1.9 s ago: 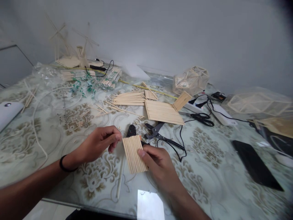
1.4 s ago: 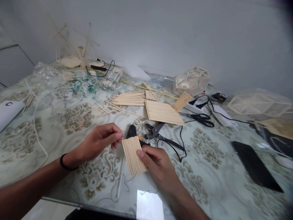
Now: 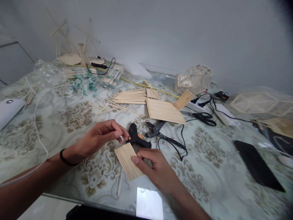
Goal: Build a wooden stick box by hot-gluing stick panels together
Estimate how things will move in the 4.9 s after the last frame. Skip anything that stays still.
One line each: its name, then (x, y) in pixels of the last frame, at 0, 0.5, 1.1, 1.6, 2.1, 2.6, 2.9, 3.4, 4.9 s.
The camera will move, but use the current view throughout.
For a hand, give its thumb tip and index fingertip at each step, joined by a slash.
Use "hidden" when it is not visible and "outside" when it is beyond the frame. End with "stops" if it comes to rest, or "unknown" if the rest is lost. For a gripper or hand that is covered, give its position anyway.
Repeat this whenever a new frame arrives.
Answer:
small wooden stick panel: (129, 161) (129, 160) (128, 161) (129, 159) (134, 151) (134, 152) (133, 152) (134, 150) hidden
left hand: (124, 133)/(121, 139) (126, 144)/(123, 148) (124, 137)/(117, 144) (120, 126)/(117, 129) (120, 128)/(118, 126) (117, 124)/(116, 127) (113, 119)/(112, 127) (117, 124)/(111, 137) unknown
right hand: (131, 155)/(142, 170) (131, 155)/(141, 170) (129, 155)/(141, 171) (131, 154)/(142, 168) (137, 148)/(142, 162) (138, 147)/(137, 131) (135, 149)/(135, 132) (139, 147)/(136, 131) (143, 150)/(145, 154)

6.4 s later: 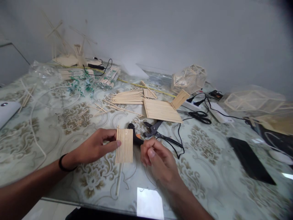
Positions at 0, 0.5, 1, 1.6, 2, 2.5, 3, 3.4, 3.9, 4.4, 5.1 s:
small wooden stick panel: (125, 145) (125, 144) (128, 153) (129, 150) (125, 142) (122, 133) (107, 120) (119, 123) stops
large L-shaped wooden stick panel: (162, 110) (162, 110) (162, 110) (162, 110) (162, 110) (160, 108) (148, 137) (131, 170) (130, 173) (127, 171) (123, 169)
left hand: (122, 143)/(121, 148) (123, 142)/(125, 147) (124, 147)/(125, 154) (127, 149)/(134, 148) (124, 140)/(119, 145) (121, 132)/(118, 131) (104, 118)/(104, 119) (112, 124)/(110, 124) stops
right hand: (146, 149)/(145, 156) (150, 143)/(144, 155) (121, 180)/(133, 133) (126, 175)/(134, 129) (169, 115)/(168, 112) (176, 108)/(177, 107) (168, 114)/(164, 116) (141, 135)/(137, 136) (140, 136)/(135, 137) (140, 135)/(134, 135) (139, 135)/(132, 134)

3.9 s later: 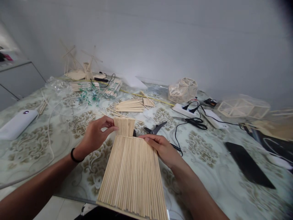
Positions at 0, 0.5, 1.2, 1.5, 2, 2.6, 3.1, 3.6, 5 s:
large L-shaped wooden stick panel: (133, 171) (131, 170) (127, 168) (126, 169) (126, 170) (125, 170) (125, 171) (126, 170) (133, 180)
left hand: (118, 127)/(114, 126) (117, 126)/(113, 128) (117, 126)/(114, 127) (117, 125)/(113, 126) (116, 126)/(117, 125) (115, 126)/(118, 117) (116, 126)/(119, 116) (116, 126)/(118, 116) (116, 129)/(118, 113)

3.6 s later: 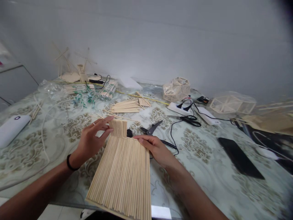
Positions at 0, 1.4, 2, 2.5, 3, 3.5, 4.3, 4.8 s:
small wooden stick panel: (118, 128) (118, 130) (120, 129) (112, 126) (110, 132) (110, 134) (126, 152) (123, 145)
large L-shaped wooden stick panel: (123, 172) (131, 181) (129, 166) (188, 127) (188, 135) (185, 137) stops
black hot glue gun: (130, 133) (130, 133) (130, 133) (130, 133) (130, 133) (128, 139) (141, 134) (143, 134)
left hand: (111, 128)/(113, 118) (111, 131)/(113, 115) (110, 127)/(109, 127) (108, 123)/(103, 121) (107, 124)/(112, 120) (109, 125)/(114, 118) (127, 153)/(130, 139) (125, 160)/(125, 130)
right hand: (136, 139)/(130, 140) (136, 142)/(131, 144) (146, 136)/(141, 137) (206, 140)/(209, 137) (202, 149)/(206, 149) (137, 148)/(133, 142) (131, 143)/(132, 147) (137, 144)/(139, 145)

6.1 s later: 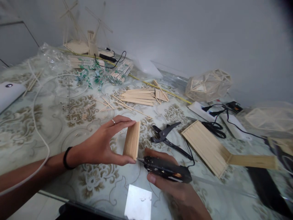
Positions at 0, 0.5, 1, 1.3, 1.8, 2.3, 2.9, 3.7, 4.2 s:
small wooden stick panel: (132, 141) (133, 143) (134, 147) (134, 148) (135, 152) (135, 154) (136, 156) (137, 158) (137, 159)
black hot glue gun: (166, 169) (167, 167) (168, 166) (169, 165) (171, 164) (173, 163) (174, 162) (175, 161) (176, 159)
left hand: (134, 163)/(138, 124) (133, 165)/(140, 124) (134, 170)/(144, 127) (134, 173)/(143, 128) (134, 178)/(146, 131) (134, 182)/(145, 132) (133, 185)/(146, 134) (132, 187)/(148, 135) (131, 187)/(149, 136)
right hand: (146, 175)/(148, 159) (148, 172)/(148, 154) (149, 171)/(149, 152) (148, 170)/(150, 151) (150, 169)/(151, 150) (150, 167)/(152, 149) (152, 164)/(153, 148) (152, 162)/(154, 146) (153, 159)/(153, 146)

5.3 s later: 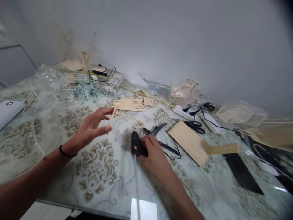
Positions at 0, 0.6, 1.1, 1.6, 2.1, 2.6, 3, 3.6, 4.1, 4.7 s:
small wooden stick panel: (112, 117) (106, 109) (111, 118) (122, 140) (124, 145) (124, 146) (124, 146) (124, 149) (125, 150) (126, 151)
short wooden stick: hidden hidden hidden (144, 142) (141, 143) (139, 145) (141, 148) (135, 150) (134, 151) (133, 151)
left hand: (112, 129)/(115, 110) (105, 115)/(108, 103) (114, 129)/(112, 107) (124, 156)/(126, 122) (123, 159)/(132, 130) (124, 162)/(132, 131) (124, 161)/(132, 131) (124, 165)/(134, 132) (124, 166)/(134, 134) (124, 167)/(134, 135)
right hand: (139, 151)/(137, 145) (119, 118)/(119, 115) (117, 114)/(119, 110) (137, 145)/(138, 146) (139, 150)/(144, 128) (138, 158)/(143, 130) (141, 145)/(140, 133) (136, 147)/(139, 135) (134, 148)/(137, 135) (134, 148)/(136, 134)

